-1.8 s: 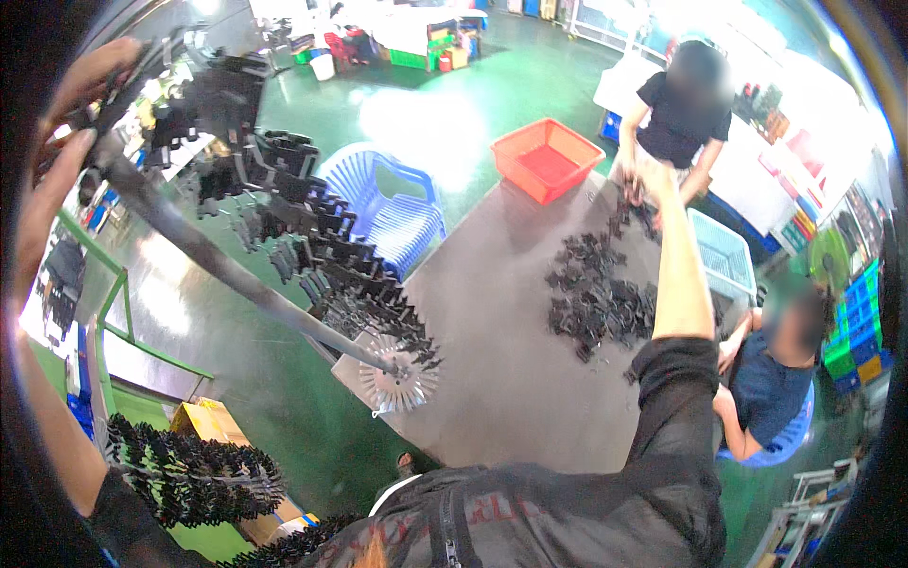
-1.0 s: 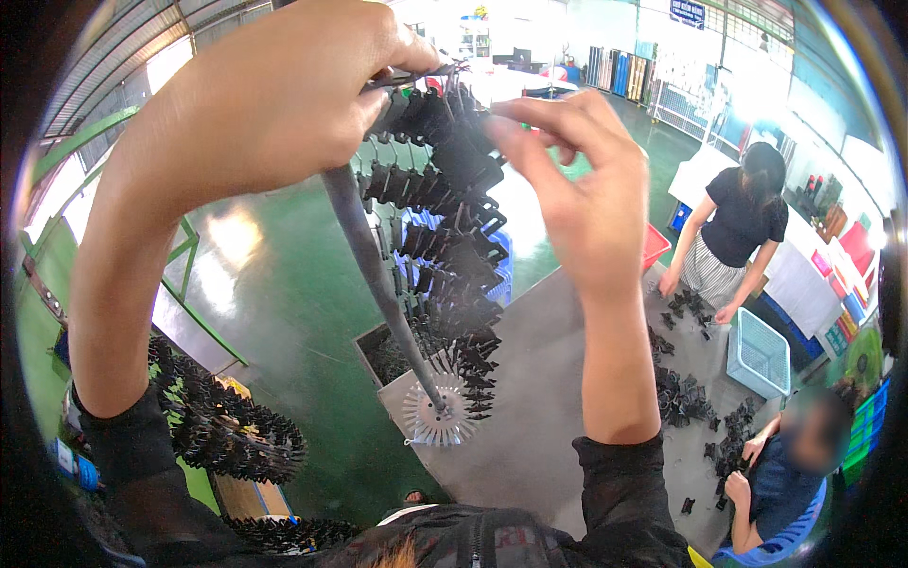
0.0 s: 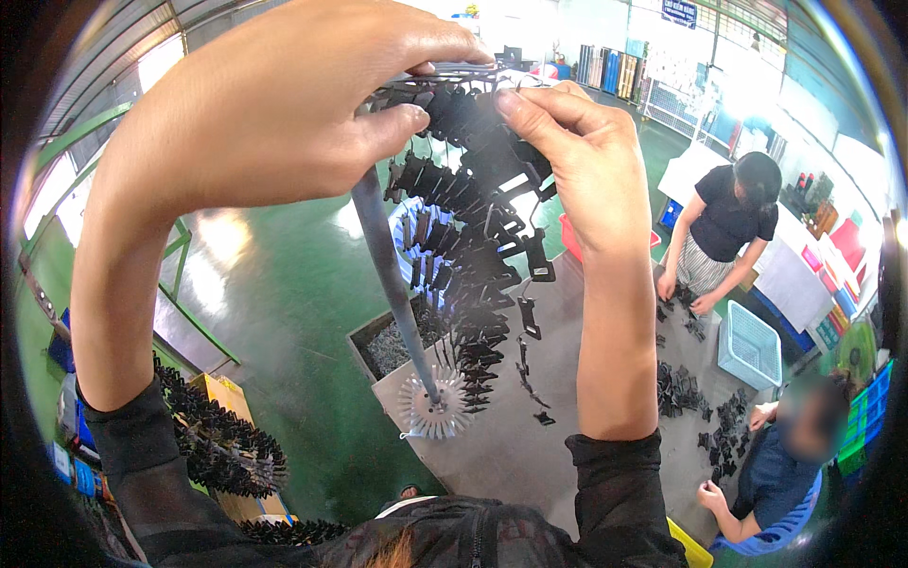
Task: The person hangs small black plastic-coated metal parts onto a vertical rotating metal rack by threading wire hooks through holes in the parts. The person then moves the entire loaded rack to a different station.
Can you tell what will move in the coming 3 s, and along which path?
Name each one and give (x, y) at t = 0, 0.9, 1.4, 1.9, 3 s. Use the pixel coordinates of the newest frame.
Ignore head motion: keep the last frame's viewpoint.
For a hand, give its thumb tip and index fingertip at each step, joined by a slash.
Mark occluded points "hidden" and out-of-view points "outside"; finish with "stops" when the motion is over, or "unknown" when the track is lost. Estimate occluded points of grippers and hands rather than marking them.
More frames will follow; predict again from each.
metal rack pole with spoked discs: (386, 263) hidden hidden (426, 224) (355, 276)
hooked strings of black parts: (531, 291) (582, 333) (716, 283) (661, 366) hidden
right hand: (499, 105)/(506, 102) (701, 152)/(682, 147) (777, 187)/(771, 182) (687, 327)/(693, 331) (509, 99)/(484, 118)

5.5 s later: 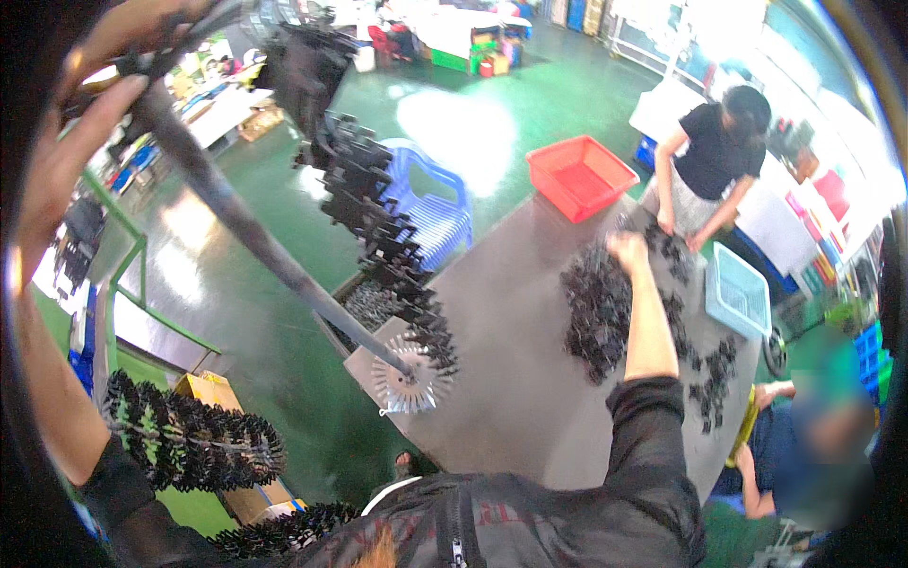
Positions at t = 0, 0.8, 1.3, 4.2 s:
metal rack pole with spoked discs: hidden (217, 298) (211, 332) (287, 280)
hooked strings of black parts: hidden hidden (390, 313) (688, 336)
right hand: (614, 243)/(622, 243) (348, 53)/(365, 37) (353, 12)/(338, 38) (722, 314)/(727, 313)

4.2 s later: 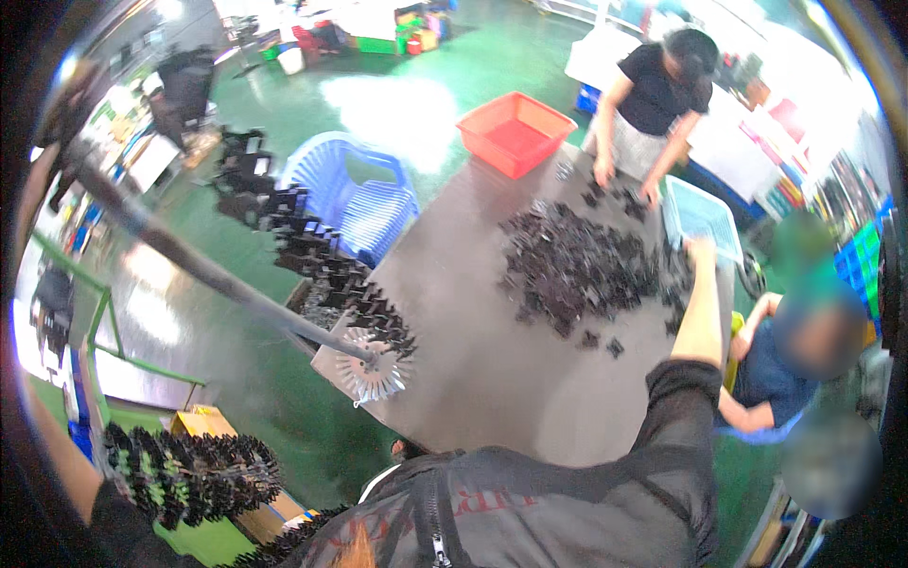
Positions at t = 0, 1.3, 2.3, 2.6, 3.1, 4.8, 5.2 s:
metal rack pole with spoked discs: (199, 267) (121, 305) (125, 281) (123, 285) (122, 293) hidden (139, 279)
hooked strings of black parts: hidden (220, 253) (330, 198) (312, 205) (293, 224) (640, 297) hidden
right hand: (692, 249)/(698, 248) (166, 34)/(171, 58) (215, 39)/(237, 28) (200, 37)/(211, 36) (196, 13)/(191, 38) (660, 286)/(669, 287) (378, 90)/(381, 64)

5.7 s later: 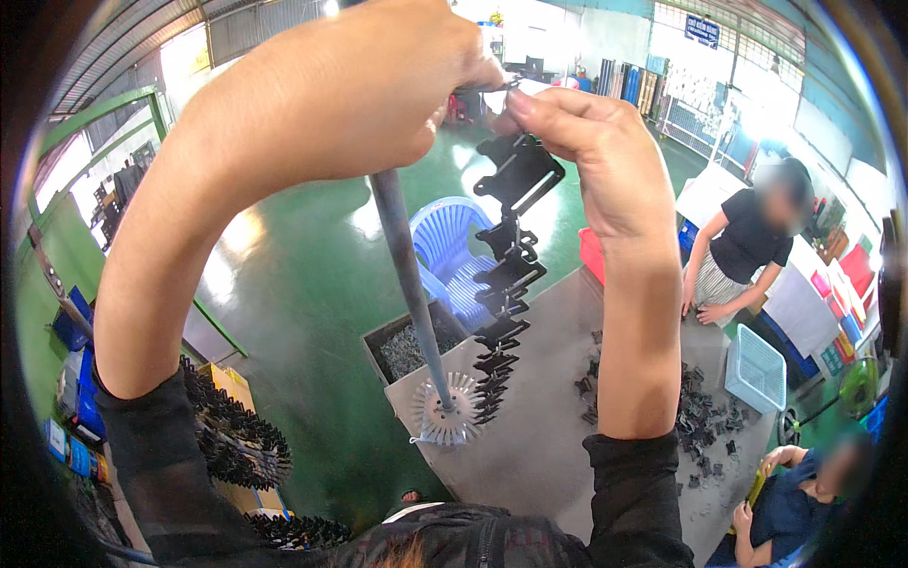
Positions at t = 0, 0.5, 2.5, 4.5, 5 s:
metal rack pole with spoked discs: (404, 270) (411, 261) (431, 245) hidden (347, 242)
hooked strings of black parts: (514, 273) (607, 305) (610, 379) hidden hidden
hooked strings of black parts: hidden (511, 300) (538, 293) hidden hidden
left hand: (430, 93)/(490, 69) (423, 81)/(492, 60) (453, 95)/(482, 63) unknown
right hand: (519, 102)/(502, 119) (668, 159)/(648, 168) (622, 358)/(630, 352) (484, 254)/(482, 221) (252, 150)/(270, 150)

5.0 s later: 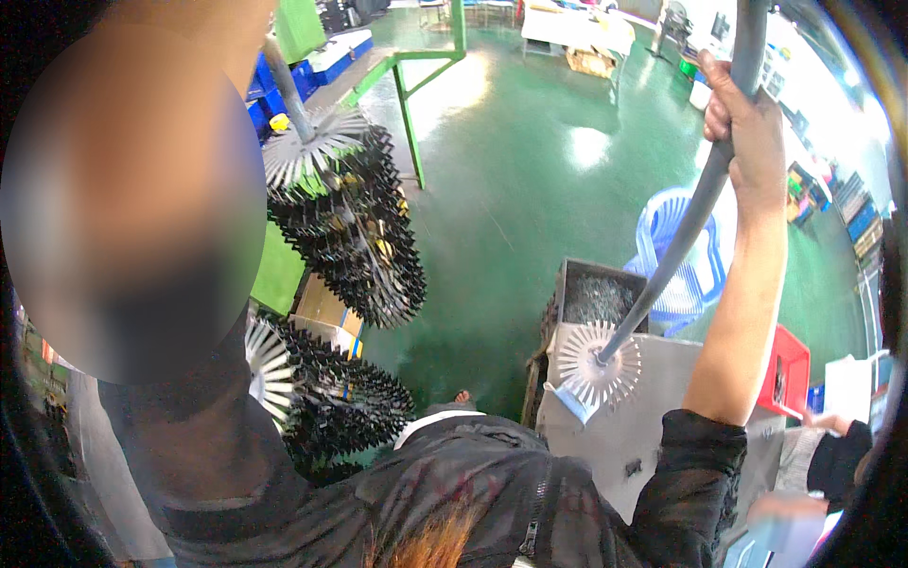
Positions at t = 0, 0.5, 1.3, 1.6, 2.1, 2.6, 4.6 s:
metal rack pole with spoked discs: (698, 213) (541, 56) (467, 58) (459, 66) (453, 87) (443, 80) (443, 80)
metal rack full of black parts: (348, 213) (348, 213) (350, 187) (346, 175) (350, 185) (350, 185) (491, 128)
right hand: (707, 58)/(705, 70) outside/(539, 0) (451, 39)/(459, 39) (446, 49)/(453, 49) (443, 51)/(446, 49) (401, 34)/(390, 36) outside

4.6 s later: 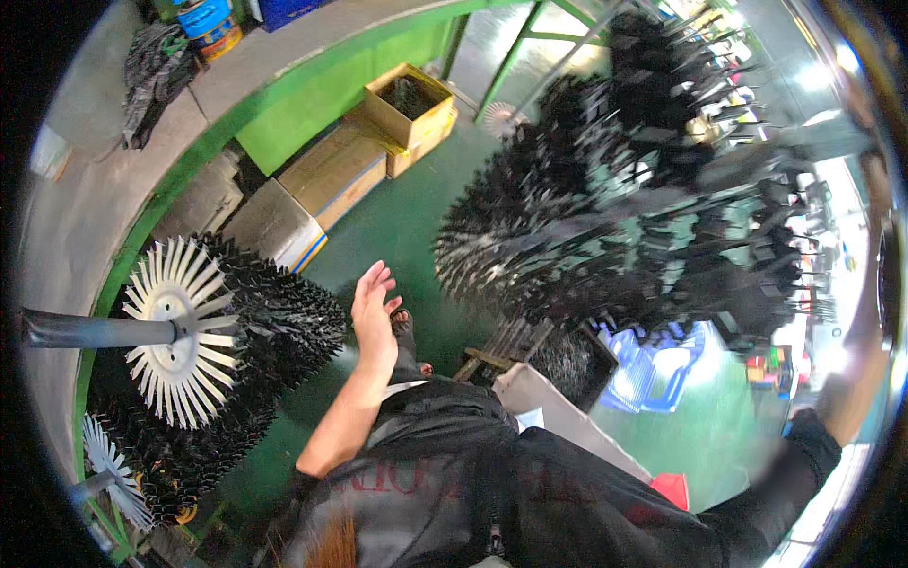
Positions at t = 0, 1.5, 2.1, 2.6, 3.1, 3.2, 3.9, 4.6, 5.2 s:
metal rack full of black parts: (638, 213) (570, 566) (571, 557) (706, 552) outside outside outside outside outside
left hand: (394, 279)/(398, 264) (520, 394)/(515, 417) (514, 395)/(505, 418) (512, 361)/(498, 366) unknown

